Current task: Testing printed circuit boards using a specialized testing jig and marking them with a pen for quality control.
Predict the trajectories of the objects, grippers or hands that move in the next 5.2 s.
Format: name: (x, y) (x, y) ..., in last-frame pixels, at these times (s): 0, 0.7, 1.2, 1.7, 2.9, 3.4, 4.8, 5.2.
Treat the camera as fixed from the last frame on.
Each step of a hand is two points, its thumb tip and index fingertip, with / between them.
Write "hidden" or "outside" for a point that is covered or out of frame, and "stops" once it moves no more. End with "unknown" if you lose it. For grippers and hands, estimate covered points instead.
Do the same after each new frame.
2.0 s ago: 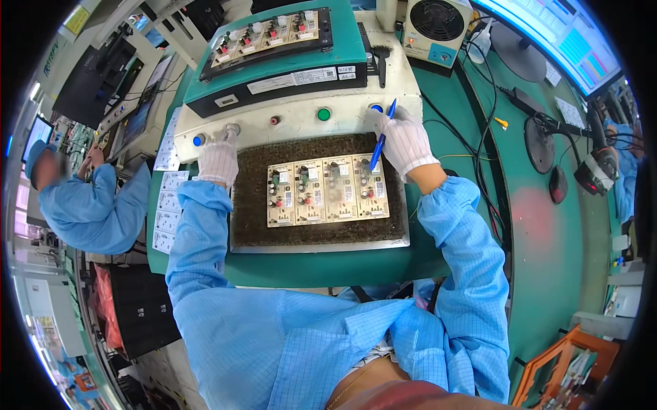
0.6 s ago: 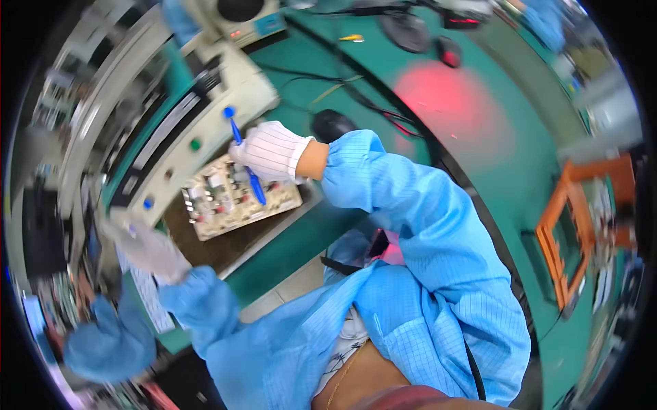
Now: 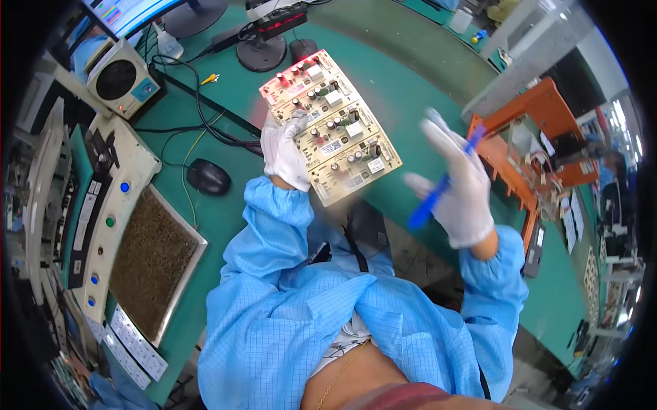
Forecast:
blue pen: (447, 179) (450, 208) (444, 203) (442, 200) (433, 200) (427, 197) (416, 194) (387, 186)
four-section circuit board panel: (331, 127) (324, 153) (325, 154) (324, 153) (307, 104) (299, 95) (320, 140) (327, 135)
left hand: (305, 116)/(298, 93) (304, 138)/(297, 123) (306, 134)/(300, 124) (306, 129)/(300, 117) (281, 91)/(276, 79) (276, 79)/(266, 66) (301, 119)/(288, 101) (304, 122)/(300, 108)
right hand: (412, 177)/(428, 128) (423, 197)/(428, 177) (418, 193)/(423, 172) (415, 193)/(420, 172) (408, 204)/(410, 176) (442, 205)/(414, 171) (417, 191)/(405, 172) (360, 171)/(364, 171)

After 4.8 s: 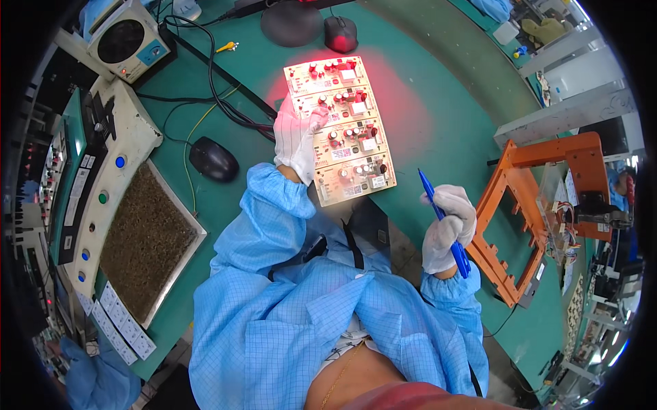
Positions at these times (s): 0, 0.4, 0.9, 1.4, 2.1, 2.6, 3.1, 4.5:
blue pen: (443, 223) (415, 210) (426, 211) (475, 222) (505, 278) (526, 166) (505, 33) (182, 109)
four-section circuit board panel: (341, 130) (350, 131) (343, 145) (373, 169) (514, 236) (510, 227) stops
left hand: (327, 109)/(314, 86) (331, 116)/(329, 97) (329, 136)/(319, 105) (374, 178)/(357, 118) (485, 265)/(514, 236) (457, 226)/(490, 209) (51, 190)/(44, 189) (94, 244)/(73, 230)
right hand: (446, 223)/(435, 196) (390, 188)/(394, 188) (397, 177)/(400, 186) (451, 175)/(456, 173) (502, 265)/(514, 251) unknown

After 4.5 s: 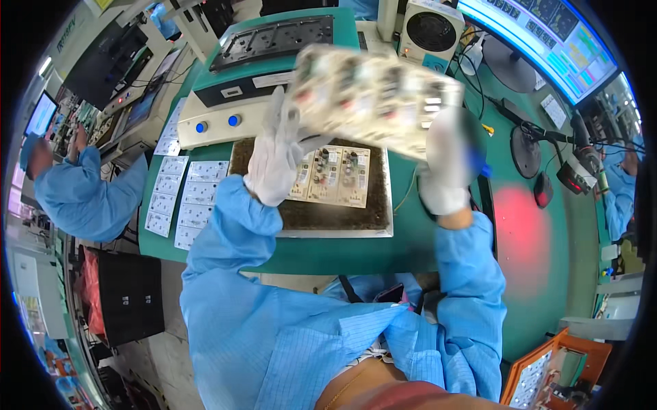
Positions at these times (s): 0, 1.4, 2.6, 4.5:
blue pen: (478, 159) (370, 139) (365, 136) hidden
four-section circuit board panel: (328, 175) (328, 175) (328, 175) (490, 254)
four-section circuit board panel: (375, 100) (274, 41) hidden hidden
left hand: (303, 136)/(294, 102) (227, 138)/(231, 114) (223, 139)/(231, 113) (500, 241)/(508, 222)
right hand: (433, 142)/(443, 119) (370, 134)/(363, 121) (362, 130)/(363, 124) unknown

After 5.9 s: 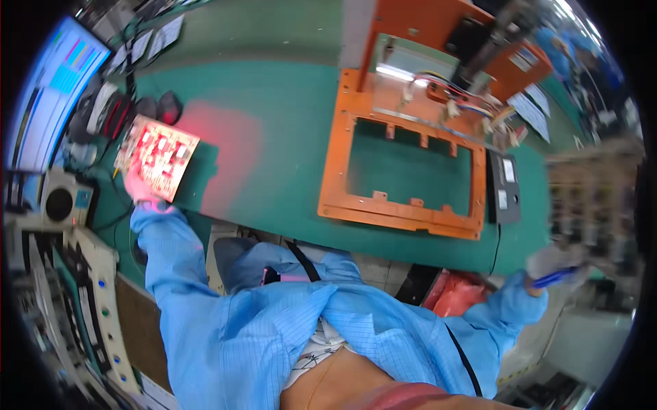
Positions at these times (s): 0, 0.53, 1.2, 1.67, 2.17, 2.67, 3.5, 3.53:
blue pen: (556, 276) (555, 259) (548, 226) (393, 251) (358, 248) (233, 236) (249, 217) (274, 228)
four-section circuit board panel: (157, 156) (164, 155) (169, 145) (200, 139) (212, 155) (220, 170) (222, 182) (223, 175)
left hand: (138, 162)/(143, 149) (141, 162)/(135, 153) (144, 153)/(140, 146) (159, 156)/(148, 150) (165, 169)/(158, 158) (167, 196)/(153, 182) (182, 223)/(134, 199) (179, 224)/(129, 197)
right hand: (582, 251)/(587, 217) (504, 74)/(511, 52) (577, 251)/(538, 174) (425, 259)/(383, 213) (365, 242)/(346, 210) (210, 225)/(219, 228) (211, 190)/(213, 186) (236, 180)/(232, 171)

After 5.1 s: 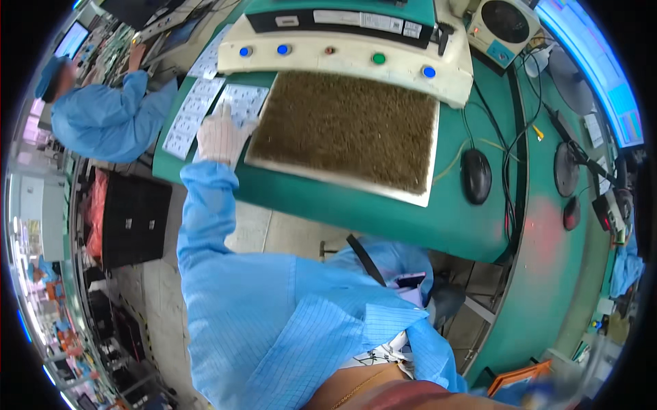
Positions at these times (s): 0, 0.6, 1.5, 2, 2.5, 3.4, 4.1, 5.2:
blue pen: hidden outside (439, 99) (521, 130) (537, 168) (423, 101) (406, 104) (393, 115)
four-section circuit board panel: hidden outside (368, 129) (368, 129) (368, 129) (368, 129) (368, 129) (355, 129)
four-section circuit board panel: (236, 113) (196, 106) (365, 94) outside outside outside hidden hidden
left hand: (242, 119)/(222, 102) (178, 123)/(176, 100) (314, 60)/(323, 40) outside outside (258, 75)/(271, 53) (245, 88)/(256, 60) (234, 117)/(226, 95)
right hand: (605, 246)/(610, 210) outside (403, 80)/(395, 68) (507, 88)/(489, 77) (530, 127)/(515, 114) (424, 94)/(410, 75) (405, 99)/(404, 89) (390, 112)/(393, 114)

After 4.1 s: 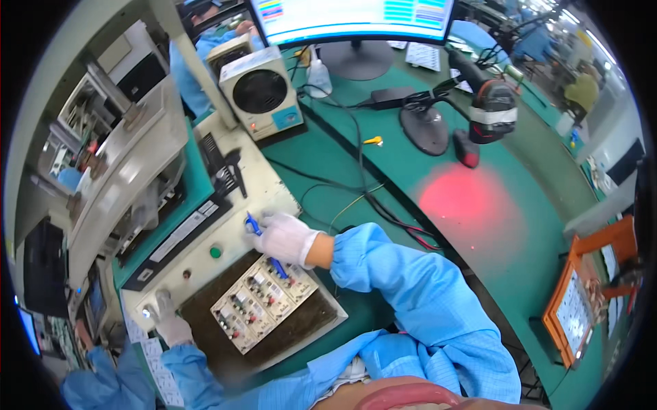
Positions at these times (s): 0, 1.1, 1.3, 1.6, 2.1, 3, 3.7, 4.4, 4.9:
blue pen: (266, 246) (266, 265) (261, 262) (261, 259) (478, 268) (626, 304) hidden hidden hidden
four-section circuit board panel: (264, 300) (255, 306) (253, 300) (257, 296) (406, 272) (471, 243) (485, 233) (463, 187) (457, 177)
left hand: (175, 319)/(161, 295) (189, 347)/(169, 335) (172, 360)/(149, 359) (187, 379)/(168, 375) (404, 273)/(381, 234) (451, 234)/(447, 216) (472, 222)/(473, 210) (437, 178)/(438, 157) (434, 163)/(431, 150)
right hand: (261, 245)/(254, 237) (262, 267)/(266, 264) (261, 262)/(256, 259) (267, 262)/(263, 259) (453, 261)/(463, 246) unknown

